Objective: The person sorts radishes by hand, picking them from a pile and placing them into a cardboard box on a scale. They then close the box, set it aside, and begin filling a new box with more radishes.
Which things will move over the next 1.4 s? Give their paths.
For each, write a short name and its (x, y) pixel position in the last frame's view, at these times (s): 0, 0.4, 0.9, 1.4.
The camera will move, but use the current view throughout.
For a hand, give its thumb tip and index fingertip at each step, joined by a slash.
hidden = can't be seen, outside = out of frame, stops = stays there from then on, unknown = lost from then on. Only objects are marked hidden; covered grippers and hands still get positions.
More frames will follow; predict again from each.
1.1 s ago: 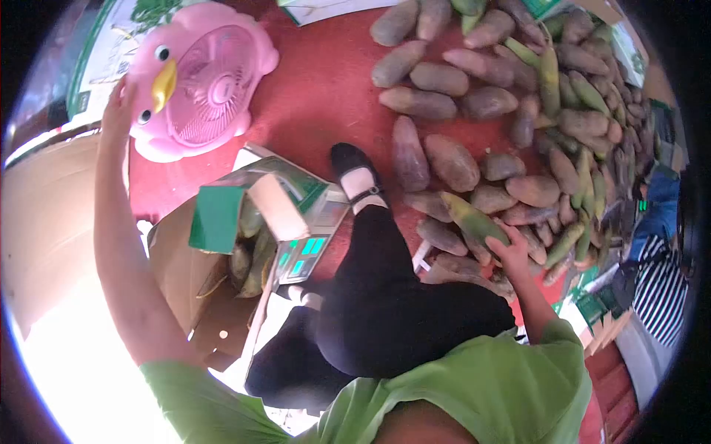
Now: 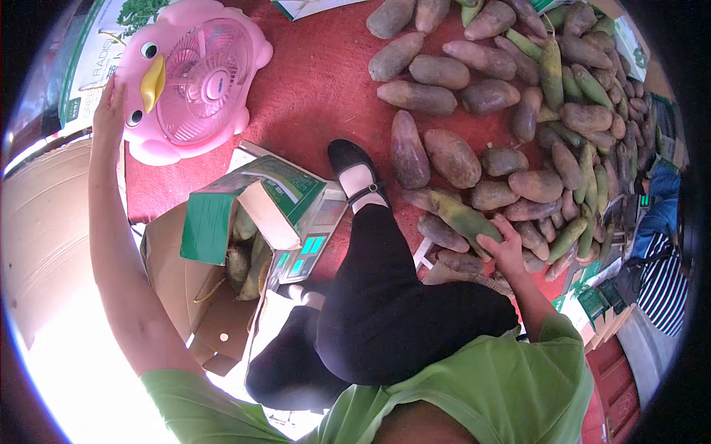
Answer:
green radish: (467, 221) (466, 220) (465, 224) (479, 238)
left hand: (122, 81)/(116, 77) (122, 82)/(117, 77) (80, 104)/(73, 92) (176, 417)/(151, 398)
right hand: (482, 239)/(488, 225) (478, 239)/(487, 222) (478, 243)/(487, 226) (488, 253)/(498, 236)

